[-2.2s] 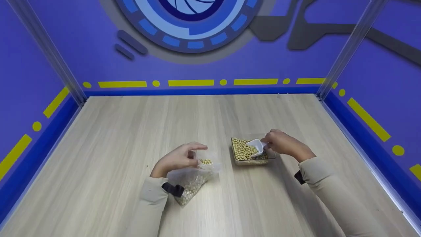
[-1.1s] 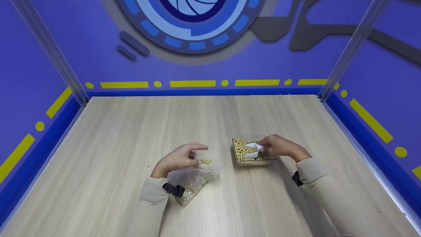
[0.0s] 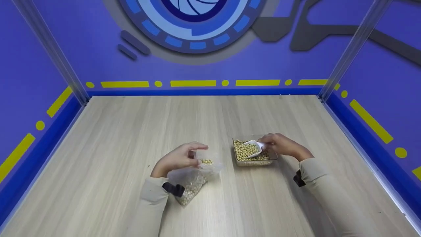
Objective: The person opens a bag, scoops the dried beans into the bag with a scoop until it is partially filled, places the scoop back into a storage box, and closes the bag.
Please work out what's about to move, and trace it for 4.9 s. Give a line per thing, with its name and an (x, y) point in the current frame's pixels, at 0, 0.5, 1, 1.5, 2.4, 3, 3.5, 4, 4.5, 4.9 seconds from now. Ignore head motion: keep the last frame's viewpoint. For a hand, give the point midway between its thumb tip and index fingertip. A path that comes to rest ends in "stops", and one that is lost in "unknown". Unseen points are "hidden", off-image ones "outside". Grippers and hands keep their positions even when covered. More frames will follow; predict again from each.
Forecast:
white plastic scoop: (251, 149) (252, 149) (252, 148) (252, 148) (252, 145) (250, 141) (243, 141) (232, 142) (227, 144) (225, 145)
right hand: (262, 148) (263, 147) (263, 146) (264, 145) (264, 145) (261, 140) (256, 140) (245, 139) (240, 141) (239, 141)

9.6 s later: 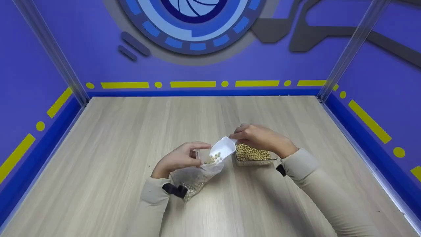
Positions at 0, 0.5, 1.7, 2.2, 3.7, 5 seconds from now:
white plastic scoop: (223, 149) (222, 149) (256, 141) (266, 142) (267, 148) (258, 148)
right hand: (236, 143) (234, 144) (268, 137) (277, 139) (277, 144) (270, 145)

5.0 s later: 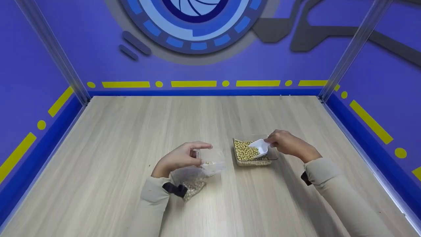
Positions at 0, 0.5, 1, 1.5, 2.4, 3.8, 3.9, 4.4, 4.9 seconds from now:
right hand: (270, 145) (268, 146) (263, 148) (262, 150) (265, 149) stops

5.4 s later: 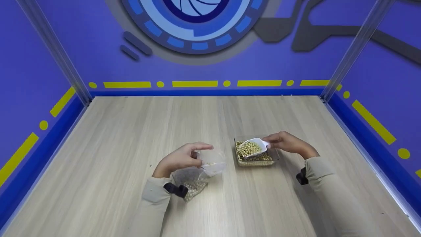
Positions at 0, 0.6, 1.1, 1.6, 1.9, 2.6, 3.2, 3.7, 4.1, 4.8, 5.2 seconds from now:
white plastic scoop: (253, 147) (253, 146) (251, 144) (243, 145) (238, 146) (227, 151) (224, 152) stops
right hand: (266, 146) (265, 146) (264, 143) (257, 144) (252, 145) (242, 148) (240, 149) stops

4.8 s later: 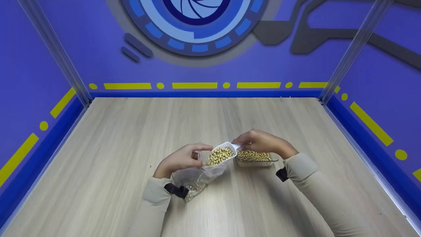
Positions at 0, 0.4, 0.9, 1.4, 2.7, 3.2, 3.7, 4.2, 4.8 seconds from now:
white plastic scoop: (223, 153) (222, 153) (222, 153) (221, 153) (222, 147) (224, 144) (242, 138) (260, 140) (265, 143)
right hand: (238, 151) (237, 151) (237, 151) (237, 149) (236, 143) (238, 141) (256, 136) (273, 137) (278, 142)

